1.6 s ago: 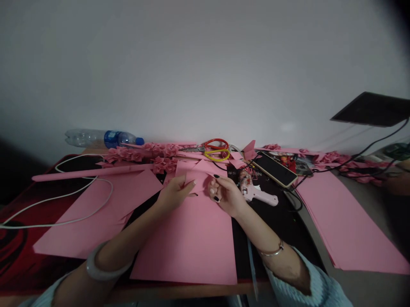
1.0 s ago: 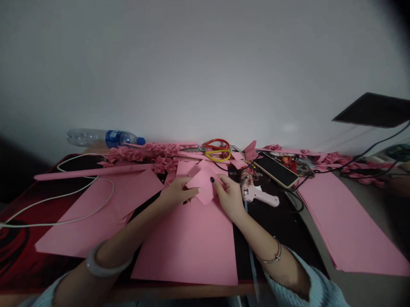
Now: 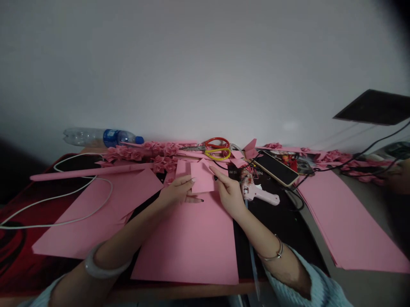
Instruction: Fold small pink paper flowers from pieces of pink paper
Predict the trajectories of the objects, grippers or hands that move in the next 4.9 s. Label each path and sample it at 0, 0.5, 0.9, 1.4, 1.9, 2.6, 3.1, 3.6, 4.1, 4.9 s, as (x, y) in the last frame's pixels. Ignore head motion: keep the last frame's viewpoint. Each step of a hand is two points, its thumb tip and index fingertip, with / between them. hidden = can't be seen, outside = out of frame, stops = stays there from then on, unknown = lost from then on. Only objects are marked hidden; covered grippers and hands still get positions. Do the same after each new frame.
small pink paper square: (202, 178) (196, 179) (195, 180) (194, 180) (193, 180) (193, 180) (199, 185) (204, 200) (207, 191) (210, 181)
left hand: (200, 179)/(201, 180) (196, 173)/(198, 175) (193, 172)/(198, 171) (196, 174)/(197, 174) (196, 174)/(197, 175) (196, 174)/(199, 174) (202, 181)/(203, 178) (202, 192)/(204, 174) (204, 185)/(208, 177) (203, 185)/(196, 182)
right hand: (218, 181)/(208, 166) (212, 187)/(197, 171) (211, 188)/(195, 175) (210, 189)/(193, 176) (210, 189)/(193, 176) (209, 191)/(192, 178) (209, 184)/(204, 168) (202, 198)/(209, 197) (204, 189)/(206, 188) (209, 179)/(217, 183)

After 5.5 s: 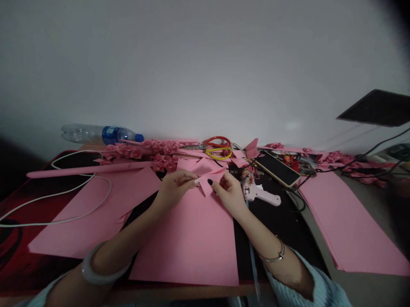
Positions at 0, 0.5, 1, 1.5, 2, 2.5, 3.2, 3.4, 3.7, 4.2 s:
small pink paper square: (209, 181) (210, 181) (209, 181) (209, 181) (209, 181) (209, 181) (210, 183) (210, 184) (210, 185) (208, 189)
left hand: (200, 182)/(198, 181) (200, 182)/(197, 183) (200, 182)/(199, 179) (200, 180)/(200, 176) (198, 180)/(198, 176) (199, 181)/(198, 176) (199, 181)/(200, 177) (200, 181)/(200, 176) (200, 180)/(200, 176) (203, 187)/(202, 190)

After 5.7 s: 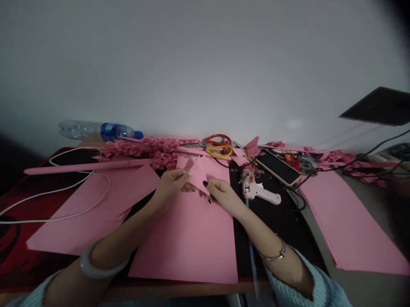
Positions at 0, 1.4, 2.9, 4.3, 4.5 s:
small pink paper square: (198, 176) (205, 190) (200, 175) stops
left hand: (197, 172)/(194, 180) (204, 194)/(191, 204) (197, 173)/(197, 166) (202, 183)/(198, 184) (201, 180)/(198, 183)
right hand: (202, 182)/(205, 196) (205, 180)/(215, 188) (208, 180)/(204, 165) (211, 176)/(211, 172) (208, 180)/(208, 179)

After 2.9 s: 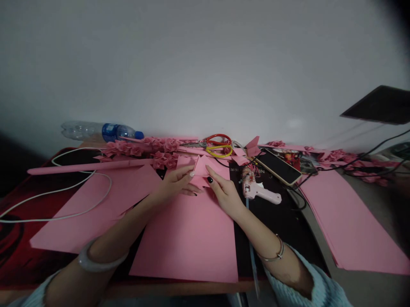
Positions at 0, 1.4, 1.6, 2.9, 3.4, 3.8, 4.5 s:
small pink paper square: (200, 175) (204, 178) (202, 177) (195, 174) (199, 184) (195, 184) (194, 183)
left hand: (198, 173)/(197, 166) (202, 183)/(198, 183) (202, 179)/(199, 182) (203, 180)/(195, 186) (203, 186)/(197, 189) (202, 182)/(202, 182) unknown
right hand: (208, 179)/(205, 164) (211, 176)/(211, 171) (208, 179)/(208, 179) (201, 191)/(195, 166) (206, 184)/(210, 191) (204, 186)/(206, 190) (207, 184)/(216, 194)

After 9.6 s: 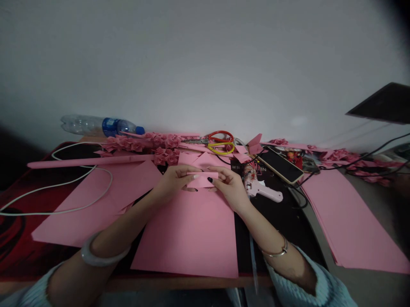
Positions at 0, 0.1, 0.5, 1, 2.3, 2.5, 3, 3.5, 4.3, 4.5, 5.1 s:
small pink paper square: (202, 180) (203, 180) (202, 181) (203, 182) (203, 182) (203, 182) (203, 181) (202, 182) (202, 183) (203, 188) (204, 195)
left hand: (201, 175)/(201, 173) (202, 175)/(201, 173) (203, 177)/(203, 175) (203, 179)/(202, 175) (203, 182)/(202, 175) (204, 181)/(202, 175) (201, 184)/(201, 176) (200, 185)/(201, 176) (201, 186)/(199, 186) (199, 192)/(201, 193) (202, 198)/(202, 197)
right hand: (209, 180)/(207, 169) (208, 180)/(207, 171) (208, 180)/(205, 171) (208, 181)/(205, 172) (208, 181)/(205, 172) (207, 181)/(205, 172) (208, 181)/(207, 172) (208, 181)/(206, 175) (208, 182)/(207, 179) (206, 185)/(206, 187) (204, 184)/(216, 192)

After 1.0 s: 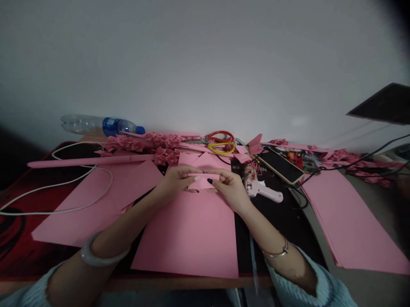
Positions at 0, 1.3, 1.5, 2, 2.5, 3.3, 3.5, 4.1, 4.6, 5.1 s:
small pink paper square: (203, 182) (203, 182) (203, 182) (203, 181) (203, 182) (203, 183) (204, 188) (204, 195) (206, 192) (202, 183)
left hand: (203, 179)/(203, 175) (204, 182)/(203, 175) (204, 181)/(202, 175) (201, 184)/(202, 176) (200, 185)/(201, 176) (201, 186)/(199, 186) (199, 192)/(201, 193) (203, 198)/(202, 197) (203, 194)/(200, 197) (202, 185)/(198, 186)
right hand: (208, 181)/(206, 172) (209, 181)/(206, 172) (208, 181)/(205, 172) (209, 181)/(207, 172) (209, 182)/(207, 175) (208, 183)/(207, 179) (206, 186)/(206, 188) (204, 185)/(216, 192) (211, 177)/(226, 189) (208, 178)/(214, 184)

